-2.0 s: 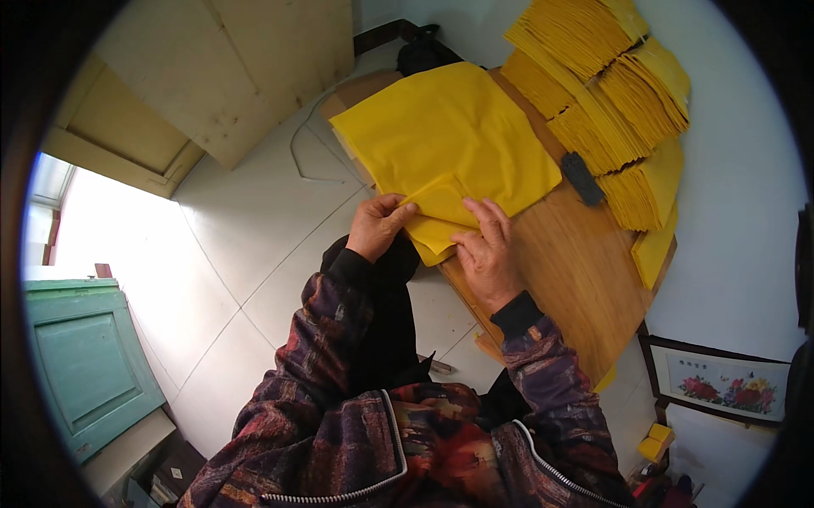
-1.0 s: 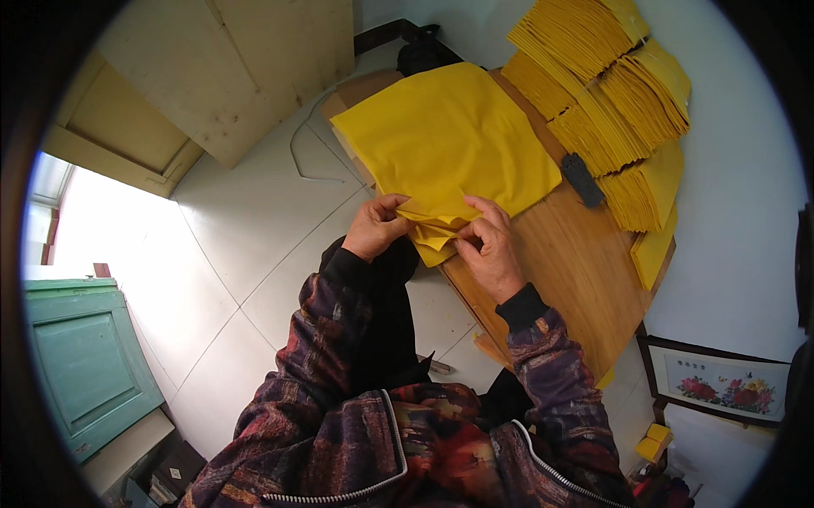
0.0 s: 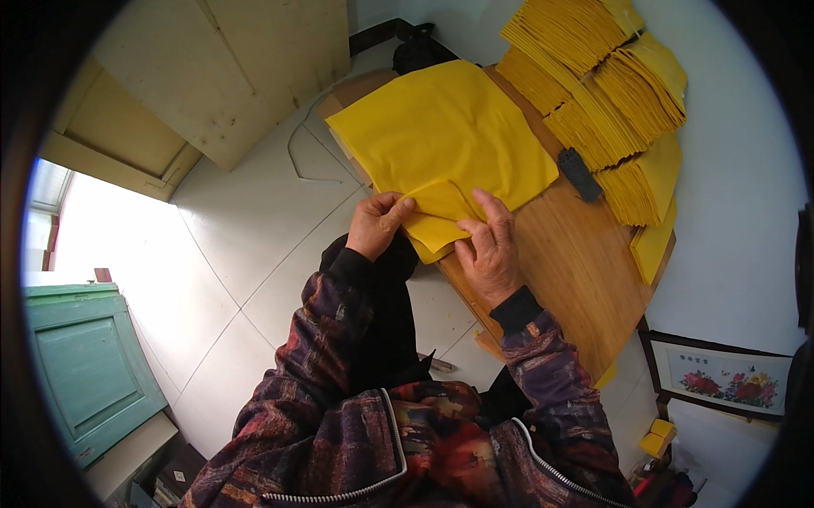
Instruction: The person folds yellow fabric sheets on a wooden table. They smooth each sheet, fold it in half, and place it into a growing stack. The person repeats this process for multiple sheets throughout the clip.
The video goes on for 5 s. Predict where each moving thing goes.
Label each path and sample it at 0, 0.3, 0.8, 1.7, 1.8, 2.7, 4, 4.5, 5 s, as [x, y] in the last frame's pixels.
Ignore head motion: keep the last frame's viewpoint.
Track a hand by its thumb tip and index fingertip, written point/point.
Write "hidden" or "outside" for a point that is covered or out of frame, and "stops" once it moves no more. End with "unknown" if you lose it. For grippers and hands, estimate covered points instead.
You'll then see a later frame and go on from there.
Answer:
bunch of yellow sheets: [441, 145] [441, 144] [442, 143] [441, 143] [441, 143] [440, 144] [442, 146] [447, 143] [501, 184]
left hand: [411, 201]/[415, 208] [410, 202]/[413, 207] [409, 205]/[414, 209] [411, 208]/[417, 206] [411, 207]/[417, 207] [411, 209]/[417, 206] [412, 209]/[416, 205] [407, 208]/[408, 192] [391, 201]/[361, 153]
right hand: [461, 235]/[465, 223] [459, 240]/[460, 238] [454, 242]/[463, 238] [453, 241]/[466, 235] [453, 239]/[464, 235] [448, 238]/[458, 234] [468, 240]/[477, 231] [447, 216]/[451, 201] [507, 270]/[513, 262]

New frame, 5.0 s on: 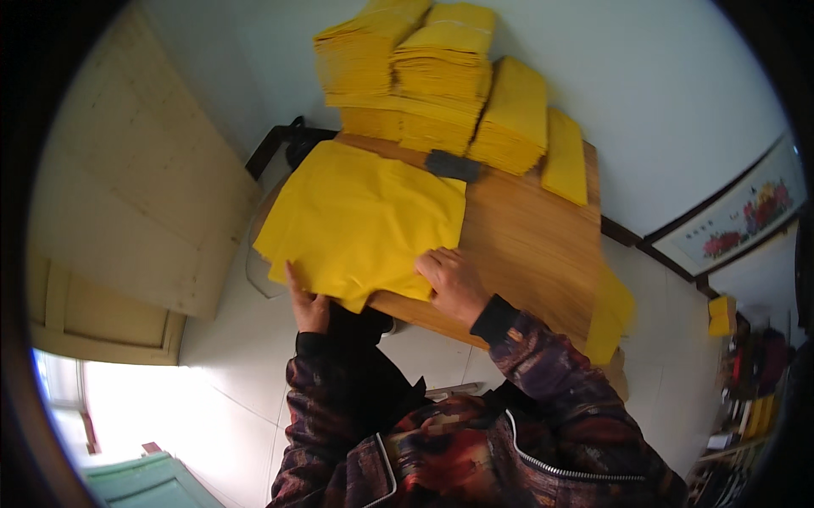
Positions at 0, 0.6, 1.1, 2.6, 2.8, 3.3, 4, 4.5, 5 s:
bunch of yellow sheets: [378, 222] [508, 273] [520, 277] [502, 280] [503, 280] [514, 282] [514, 273] [505, 275] [506, 275]
left hand: [324, 281]/[282, 260] [313, 285]/[283, 256] [471, 348]/[499, 310] [417, 255]/[409, 235] [416, 258]/[409, 237] [470, 359]/[493, 323] [465, 328]/[465, 320] [491, 352]/[481, 323] [487, 340]/[485, 316]
right hand: [427, 281]/[423, 273] [562, 342]/[557, 337] [573, 350]/[570, 344] [568, 306]/[577, 293] [568, 310]/[577, 296] [522, 372]/[529, 339] [530, 338]/[529, 336] [525, 336]/[524, 325] [501, 344]/[512, 333]

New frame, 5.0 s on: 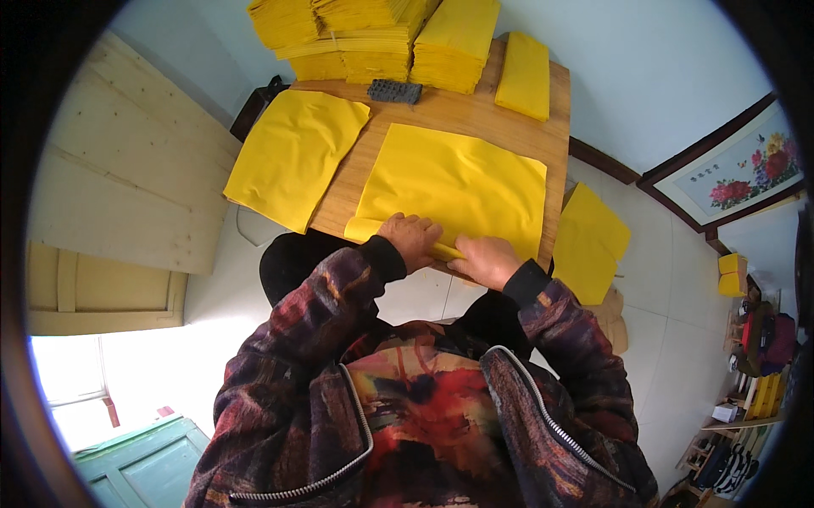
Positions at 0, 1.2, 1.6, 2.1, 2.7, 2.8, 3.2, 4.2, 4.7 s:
bunch of yellow sheets: [454, 192] [439, 193] [450, 198] [433, 208] [430, 216] [423, 222] [429, 220] [434, 242] [424, 227]
left hand: [437, 261]/[433, 236] [422, 255]/[425, 234] [412, 241]/[420, 220] [423, 244]/[426, 233] [433, 228]/[438, 218] [423, 243]/[426, 230] [430, 231]/[435, 220] [411, 251]/[414, 240] [414, 231]/[413, 226]
right hand: [452, 266]/[467, 255] [462, 254]/[467, 238] [466, 258]/[471, 241] [470, 251]/[478, 233] [464, 271]/[465, 248] [471, 259]/[473, 239] [468, 270]/[468, 249] [477, 262]/[484, 235] [477, 261]/[486, 238]

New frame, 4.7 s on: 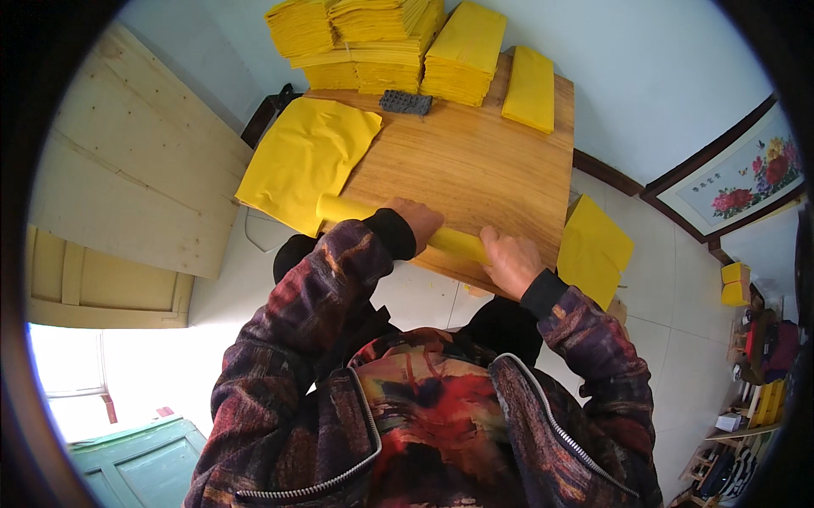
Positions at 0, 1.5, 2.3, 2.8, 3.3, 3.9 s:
bunch of yellow sheets: [432, 235] [481, 155] [450, 177] [421, 204] [394, 223] [404, 231]
left hand: [422, 238]/[422, 233] [501, 208]/[487, 172] [478, 216]/[474, 211] [443, 225]/[434, 209] [379, 221]/[393, 208] [384, 182]/[393, 182]
right hand: [484, 269]/[492, 246] [425, 216]/[439, 159] [434, 222]/[440, 193] [482, 249]/[489, 235] [444, 335]/[446, 325] [458, 325]/[454, 313]

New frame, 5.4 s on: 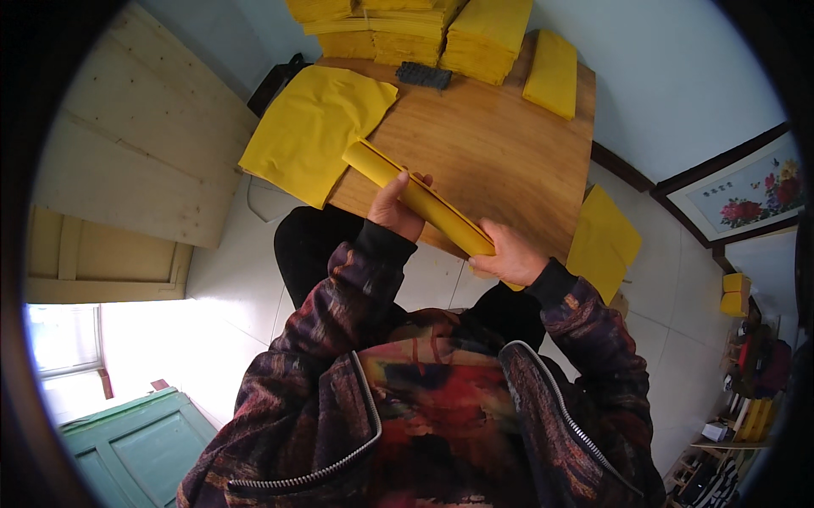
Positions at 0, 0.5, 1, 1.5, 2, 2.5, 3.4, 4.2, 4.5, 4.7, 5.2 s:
bunch of yellow sheets: [435, 212] [443, 218] [453, 219] [492, 179] [485, 172] [474, 182] [486, 177] [480, 180] [483, 181] [481, 179] [480, 198]
left hand: [403, 176]/[405, 171] [413, 205]/[414, 179] [424, 204]/[431, 179] [404, 184]/[391, 163] [454, 231]/[464, 208] [457, 282]/[472, 241] [446, 272]/[472, 236] [449, 279]/[472, 242] [403, 233]/[416, 187] [388, 207]/[409, 187] [362, 223]/[395, 210]
right hand: [471, 261]/[480, 240] [478, 241]/[486, 248] [487, 240]/[489, 242] [532, 168]/[531, 169] [529, 142]/[523, 139] [529, 126]/[523, 123] [545, 246]/[541, 240] [512, 247]/[517, 224] [531, 243]/[537, 223] [540, 249]/[544, 231] [549, 275]/[542, 256]

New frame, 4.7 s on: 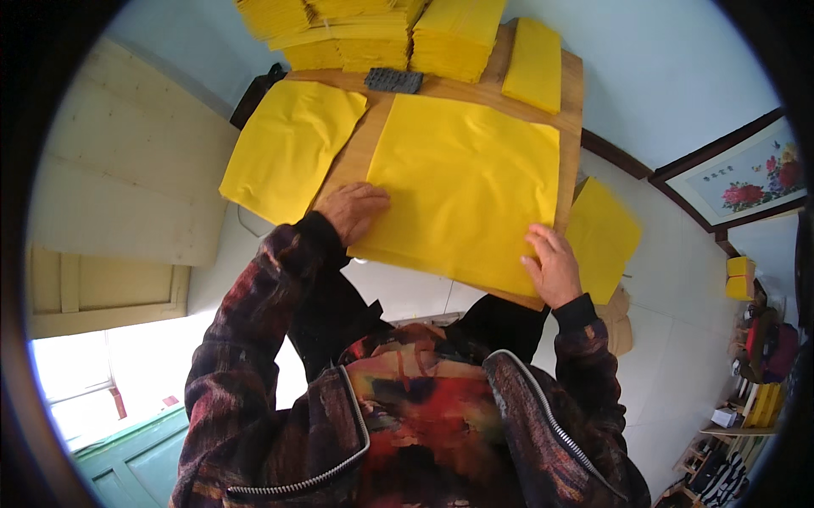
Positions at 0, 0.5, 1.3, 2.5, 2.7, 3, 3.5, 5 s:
bunch of yellow sheets: [460, 188] [460, 208] [464, 190] [465, 180] stops
left hand: [366, 224]/[386, 201] [342, 242]/[373, 227] [359, 213]/[359, 212] [372, 183]/[358, 187] [374, 182]/[360, 186] [373, 180]/[359, 184] [373, 178]/[358, 183] [377, 179]/[371, 162]
right hand: [528, 258]/[531, 238] [538, 285]/[530, 265] [536, 279]/[536, 255] [544, 231]/[552, 236] [544, 232]/[554, 232] [542, 233]/[555, 217] [544, 230]/[558, 216] [437, 226]/[455, 187]

